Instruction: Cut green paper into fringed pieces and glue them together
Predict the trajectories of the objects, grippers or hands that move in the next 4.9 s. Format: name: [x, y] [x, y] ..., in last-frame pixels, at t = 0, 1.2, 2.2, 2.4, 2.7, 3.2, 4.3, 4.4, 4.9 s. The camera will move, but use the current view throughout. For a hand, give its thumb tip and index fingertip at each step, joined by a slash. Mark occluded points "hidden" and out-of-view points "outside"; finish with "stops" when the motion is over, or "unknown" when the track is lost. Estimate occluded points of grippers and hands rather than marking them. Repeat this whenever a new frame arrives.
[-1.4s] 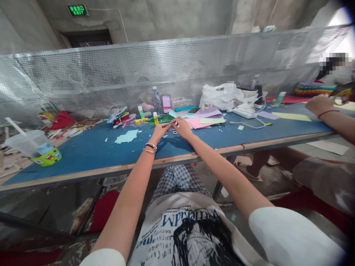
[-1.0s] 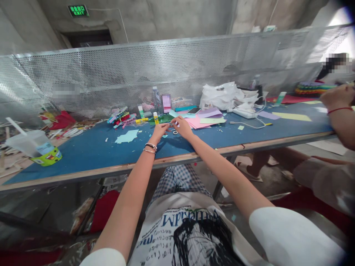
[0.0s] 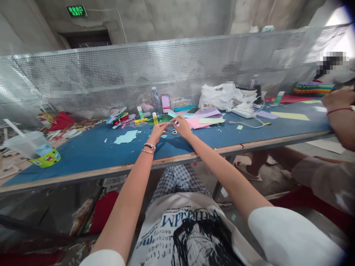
small pale green paper piece: [169, 123] [168, 123] [170, 124] [170, 123] [170, 123] [170, 124] [168, 124] [152, 122] [151, 130]
left hand: [170, 123]/[171, 124] [169, 123]/[170, 125] [171, 125]/[172, 127] [171, 125]/[172, 127] [171, 125]/[173, 127] [171, 125]/[173, 127] [168, 122]/[168, 124] [155, 119]/[156, 121] [152, 128]/[152, 132]

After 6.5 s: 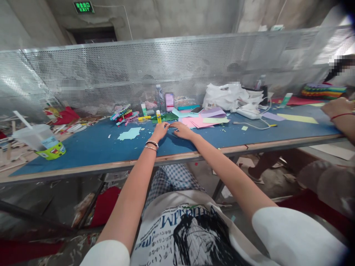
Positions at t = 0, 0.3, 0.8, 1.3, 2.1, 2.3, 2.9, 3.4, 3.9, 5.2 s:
pale green paper square: [169, 126] [169, 123] [166, 125] [163, 125] [162, 119] [163, 119] [169, 122] [169, 121] [173, 130] [168, 136]
narrow pale green paper strip: [165, 129] [165, 129] [165, 129] [165, 129] [165, 129] [165, 129] [165, 129] [165, 129] hidden [174, 122]
right hand: [175, 131]/[168, 127] [178, 127]/[174, 122] [173, 131]/[178, 128] [176, 131]/[179, 129] [177, 129]/[176, 127] [173, 130]/[174, 133] [174, 132]/[174, 134] [174, 133]/[173, 134] [178, 130]/[178, 119] [175, 125]/[175, 123]

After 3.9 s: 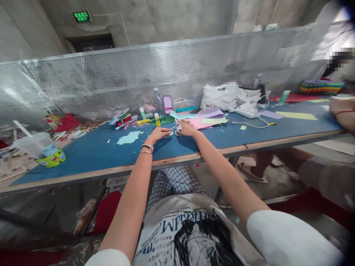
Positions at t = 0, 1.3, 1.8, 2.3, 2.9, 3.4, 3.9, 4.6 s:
pale green paper square: [171, 133] [167, 139] stops
left hand: [171, 133]/[172, 131] [174, 127]/[172, 123] [171, 125]/[171, 122] [170, 124]/[171, 130] [170, 125]/[170, 130] [169, 124]/[169, 129] [170, 125]/[170, 130] [169, 123]/[170, 125]
right hand: [177, 132]/[176, 121] [173, 127]/[173, 126] [172, 126]/[173, 125] [172, 125]/[173, 124] [171, 125]/[173, 128] stops

